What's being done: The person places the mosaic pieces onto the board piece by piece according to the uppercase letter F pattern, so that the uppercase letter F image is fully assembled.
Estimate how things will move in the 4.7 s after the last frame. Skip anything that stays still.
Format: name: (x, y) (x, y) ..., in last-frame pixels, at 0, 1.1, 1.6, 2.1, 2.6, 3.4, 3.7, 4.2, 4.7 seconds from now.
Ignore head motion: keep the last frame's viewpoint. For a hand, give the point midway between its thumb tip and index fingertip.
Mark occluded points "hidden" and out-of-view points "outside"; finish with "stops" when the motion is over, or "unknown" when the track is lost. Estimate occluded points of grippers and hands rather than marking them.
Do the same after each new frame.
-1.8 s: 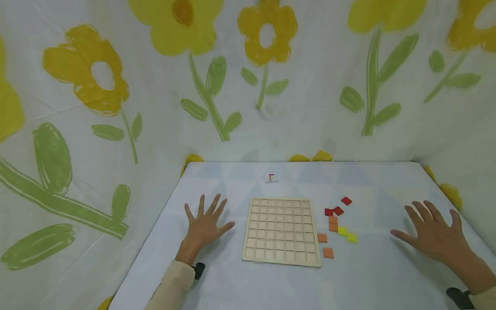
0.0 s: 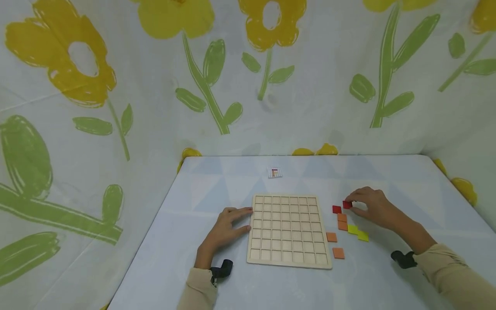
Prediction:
red square tile: (347, 205) (297, 201) (284, 201) (277, 204) stops
right hand: (348, 209) (297, 205) (283, 204) (276, 207) (275, 208) (281, 206) (297, 204) (323, 202) (335, 208)

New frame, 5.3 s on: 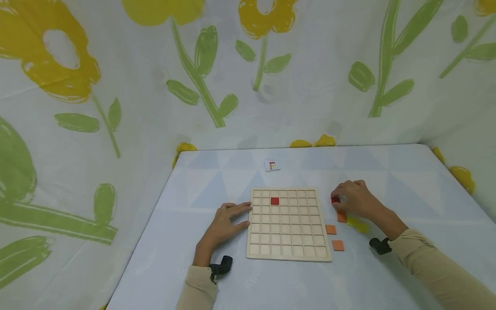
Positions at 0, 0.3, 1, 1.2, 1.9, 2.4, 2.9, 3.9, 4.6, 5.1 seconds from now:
red square tile: (336, 200) (334, 198) (319, 196) (314, 196) (294, 195) (286, 197) (283, 200) stops
right hand: (333, 204) (331, 203) (316, 201) (311, 200) (291, 199) (283, 201) (280, 204) (292, 199) (332, 187) (349, 187)

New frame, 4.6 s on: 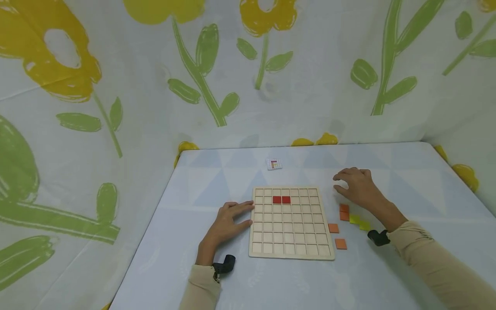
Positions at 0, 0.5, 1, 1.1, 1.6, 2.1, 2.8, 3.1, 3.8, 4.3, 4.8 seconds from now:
red square tile: (356, 186) (356, 186) (356, 186) (352, 186) (329, 190) (310, 194) (299, 195) (297, 196) (294, 198) stops
right hand: (334, 186) (352, 185) (354, 188) (351, 188) (329, 193) (310, 198) (298, 200) (296, 200) stops

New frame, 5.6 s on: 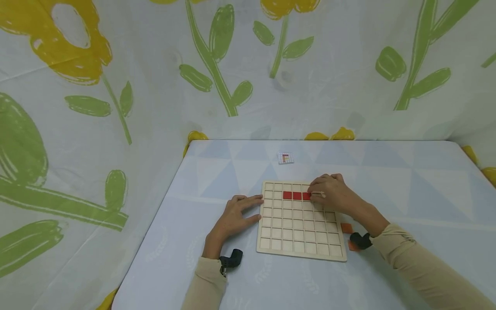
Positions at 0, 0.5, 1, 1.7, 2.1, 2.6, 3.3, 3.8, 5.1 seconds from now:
orange square tile: hidden hidden hidden hidden hidden (359, 209) (360, 206) (354, 202) (323, 198)
right hand: (309, 198) (318, 197) (328, 199) (339, 203) (346, 205) (354, 209) (358, 209) (352, 206) (322, 202)

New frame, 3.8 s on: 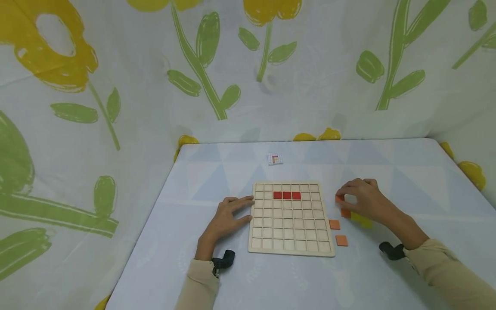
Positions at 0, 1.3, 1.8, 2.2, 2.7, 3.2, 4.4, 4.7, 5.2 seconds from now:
orange square tile: (339, 199) (310, 196) (303, 196) (295, 195) (287, 196) (279, 199) (277, 203) stops
right hand: (338, 203) (309, 200) (301, 202) (293, 200) (284, 201) (276, 202) (276, 207) (285, 203) (307, 201)

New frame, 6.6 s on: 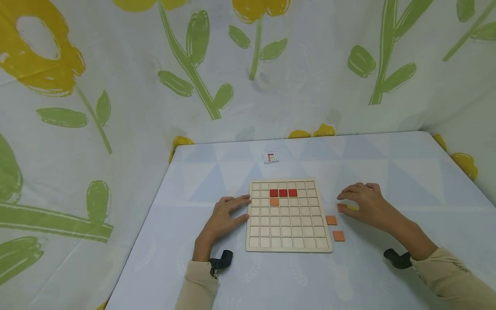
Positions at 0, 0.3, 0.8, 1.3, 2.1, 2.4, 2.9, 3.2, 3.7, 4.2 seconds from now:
orange square tile: hidden (342, 207) (341, 207) (338, 204) (325, 202) (322, 202) (313, 202) (309, 202) (300, 203) (291, 203)
right hand: (339, 207) (341, 209) (340, 210) (339, 208) (325, 206) (321, 205) (313, 206) (308, 206) (299, 208) (289, 209)

